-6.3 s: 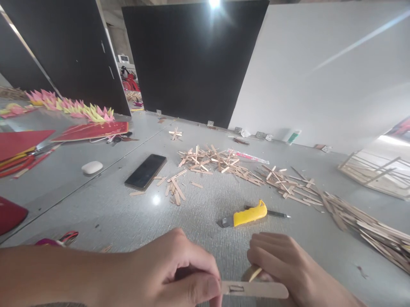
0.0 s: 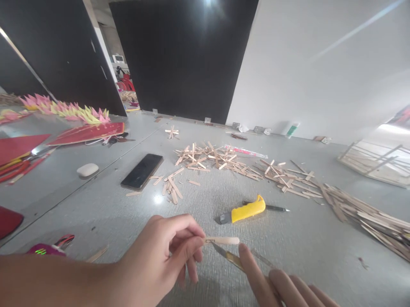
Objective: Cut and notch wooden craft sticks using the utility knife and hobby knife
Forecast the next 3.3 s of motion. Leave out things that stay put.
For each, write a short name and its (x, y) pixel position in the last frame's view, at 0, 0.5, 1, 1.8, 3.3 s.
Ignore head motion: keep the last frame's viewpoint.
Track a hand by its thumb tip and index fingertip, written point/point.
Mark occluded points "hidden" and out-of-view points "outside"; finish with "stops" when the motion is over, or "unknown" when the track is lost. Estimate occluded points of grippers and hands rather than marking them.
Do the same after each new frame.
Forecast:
notched wooden craft stick: (217, 240) (216, 244) (210, 243) (208, 238) (211, 239)
gold-handled hobby knife: hidden (244, 245) (237, 243) (229, 242) hidden
left hand: (207, 236)/(202, 255) (207, 238)/(203, 256) (206, 237)/(201, 250) (211, 249)/(200, 267) (217, 256)/(202, 269)

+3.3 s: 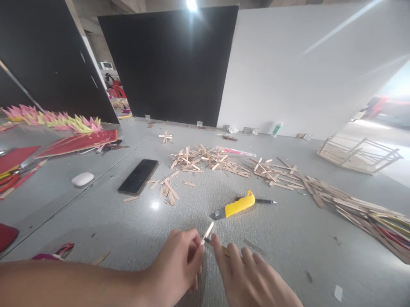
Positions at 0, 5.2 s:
notched wooden craft stick: (207, 234) (208, 243)
left hand: (213, 248)/(200, 262) (183, 252)/(169, 285)

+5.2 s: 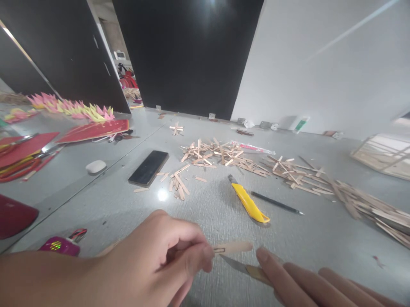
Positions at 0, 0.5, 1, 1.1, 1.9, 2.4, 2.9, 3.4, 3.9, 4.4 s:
notched wooden craft stick: (224, 249) (222, 246) (219, 233) (221, 232) (215, 227) (212, 227) (214, 227) (218, 230) (214, 225) (215, 227)
gold-handled hobby knife: hidden hidden (243, 255) (246, 243) (240, 241) (234, 236) (234, 234) (228, 259) hidden hidden
left hand: (196, 255)/(180, 290) (203, 255)/(182, 287) (217, 233)/(210, 254) (218, 234)/(211, 255) (219, 233)/(207, 258) stops

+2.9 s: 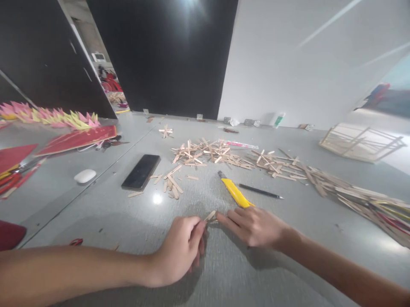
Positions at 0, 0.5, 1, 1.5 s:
gold-handled hobby knife: (225, 223) (221, 245) hidden hidden
right hand: (231, 220)/(219, 215) (232, 243)/(218, 224) (225, 216)/(218, 211) (225, 241)/(214, 227)

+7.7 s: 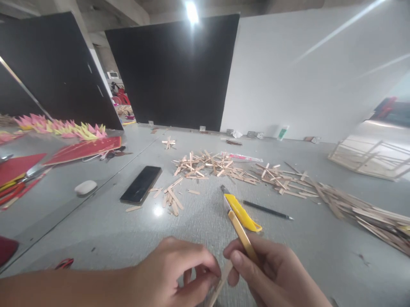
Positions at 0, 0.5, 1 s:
left hand: (208, 273)/(216, 282) (198, 286)/(208, 294) (199, 269)/(204, 278)

